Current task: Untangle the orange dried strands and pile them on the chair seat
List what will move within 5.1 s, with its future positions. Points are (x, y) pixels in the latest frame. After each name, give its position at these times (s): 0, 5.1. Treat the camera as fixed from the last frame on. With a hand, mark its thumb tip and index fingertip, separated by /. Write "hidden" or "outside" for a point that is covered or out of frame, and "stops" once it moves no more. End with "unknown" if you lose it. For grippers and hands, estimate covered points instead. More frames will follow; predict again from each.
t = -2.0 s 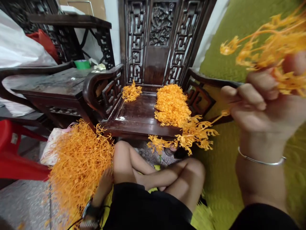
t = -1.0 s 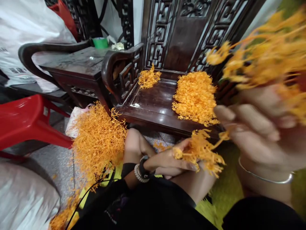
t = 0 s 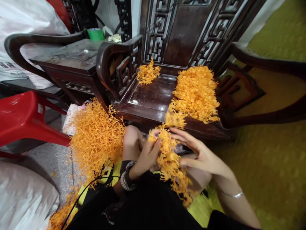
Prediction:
orange branched strand bunch: (170, 157) (212, 151)
right hand: (179, 160)/(170, 131) (222, 136)/(215, 140)

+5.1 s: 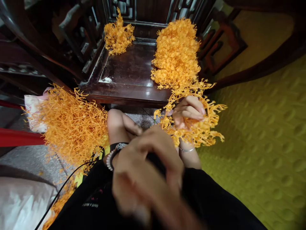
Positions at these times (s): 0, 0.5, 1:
orange branched strand bunch: (191, 118) (168, 121) (179, 135)
right hand: (202, 100)/(194, 106) (192, 118)/(174, 112) (197, 128)/(188, 123)

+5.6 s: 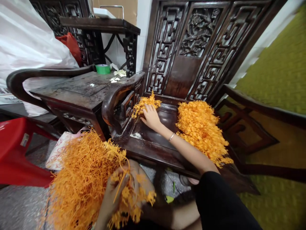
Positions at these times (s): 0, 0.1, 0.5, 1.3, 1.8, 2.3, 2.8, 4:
orange branched strand bunch: (128, 185) (130, 184) (147, 190) (168, 203) (182, 211) (179, 204) (178, 213) outside
left hand: (129, 173)/(130, 172) (131, 169)/(134, 165) (151, 178)/(153, 174) (172, 196)/(172, 200) (164, 202)/(166, 184) (160, 190)/(165, 190) (158, 207)/(154, 211) outside/(172, 190)
right hand: (141, 117)/(142, 112) (140, 122)/(142, 122) (168, 205)/(163, 195) (189, 215)/(183, 193) (207, 198)/(206, 206) (201, 187)/(205, 211) (213, 215)/(202, 226) (190, 228)/(179, 228)

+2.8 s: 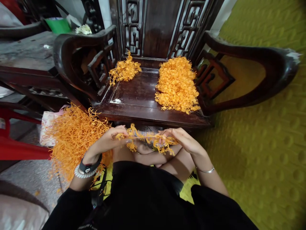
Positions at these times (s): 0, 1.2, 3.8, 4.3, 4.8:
orange branched strand bunch: (146, 139) (140, 147) (156, 145) (150, 148) (144, 150)
left hand: (131, 139)/(130, 142) (134, 154)/(135, 120) (165, 139)/(162, 152) unknown
right hand: (169, 132)/(164, 143) (150, 142)/(146, 146) (171, 130)/(169, 132) (193, 104)/(195, 93) (167, 125)/(162, 118)

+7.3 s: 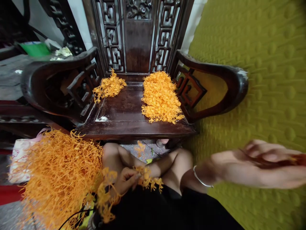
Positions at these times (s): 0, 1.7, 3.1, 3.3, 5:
orange branched strand bunch: (127, 182) (128, 186) (134, 186) (135, 183) hidden
left hand: (140, 173)/(131, 190) (146, 188)/(133, 201) (150, 184)/(145, 200) (147, 180)/(143, 197) unknown
right hand: (301, 161)/(279, 145) (163, 112)/(168, 103) (208, 119)/(193, 109) (163, 109)/(167, 102) unknown

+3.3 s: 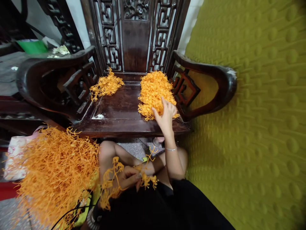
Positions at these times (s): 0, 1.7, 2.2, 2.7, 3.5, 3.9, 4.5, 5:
orange branched strand bunch: (128, 178) hidden hidden hidden (115, 163) (135, 180) (135, 170) (135, 167)

